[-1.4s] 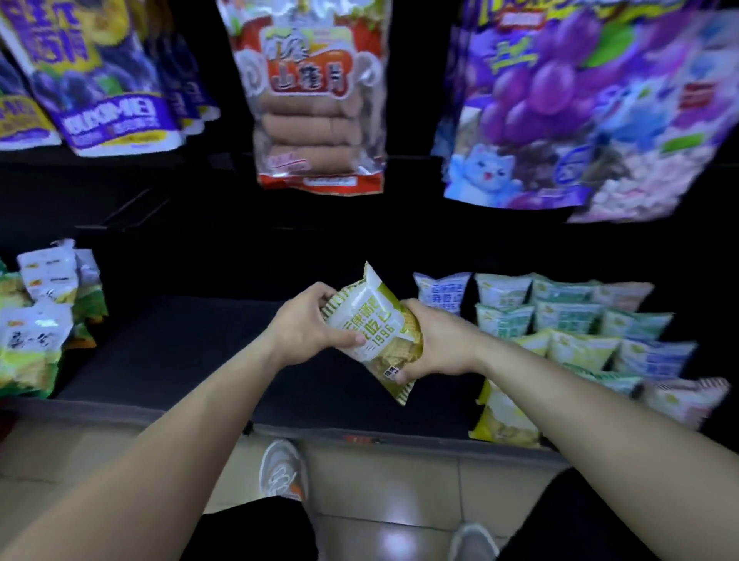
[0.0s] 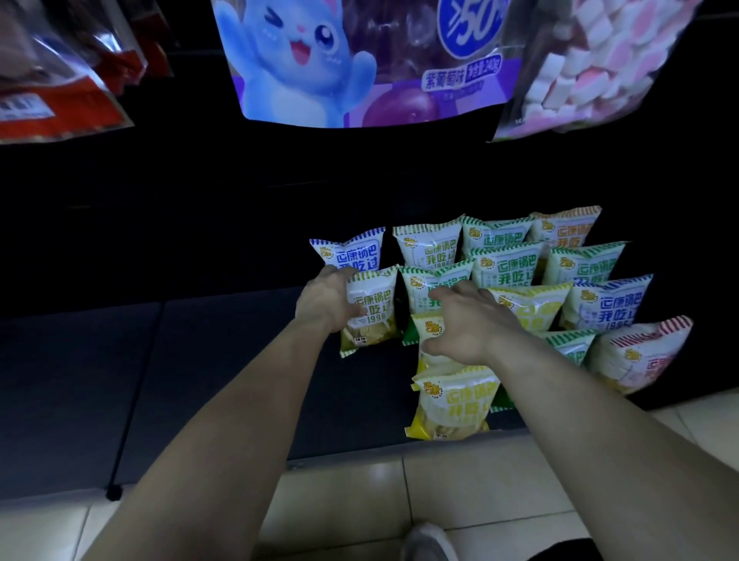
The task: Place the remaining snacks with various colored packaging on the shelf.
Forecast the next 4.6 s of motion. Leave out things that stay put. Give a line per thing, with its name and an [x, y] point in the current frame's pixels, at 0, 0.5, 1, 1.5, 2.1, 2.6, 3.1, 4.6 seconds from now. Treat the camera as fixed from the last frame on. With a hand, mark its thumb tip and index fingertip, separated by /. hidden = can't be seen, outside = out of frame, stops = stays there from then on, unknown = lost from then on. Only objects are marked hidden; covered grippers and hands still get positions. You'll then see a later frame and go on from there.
yellow snack bag: [454, 404] [454, 404] [454, 404] [456, 393] [454, 384] [458, 378] [460, 379] [451, 380]
green and white snack bag: [560, 353] [560, 353] [560, 353] [560, 388] [547, 382] [556, 376] [549, 375] [545, 382]
left hand: [363, 311]/[351, 269] [362, 311]/[355, 268] [371, 311]/[342, 257] [499, 422]/[478, 337] [480, 413]/[467, 354] [488, 406]/[475, 346] [490, 406]/[479, 344] [469, 408]/[454, 345]
right hand: [422, 346]/[431, 288] [419, 349]/[429, 292] [447, 339]/[456, 283] [569, 401]/[561, 326] [573, 396]/[548, 332] [577, 400]/[587, 313] [599, 381]/[617, 326] [571, 396]/[555, 341]

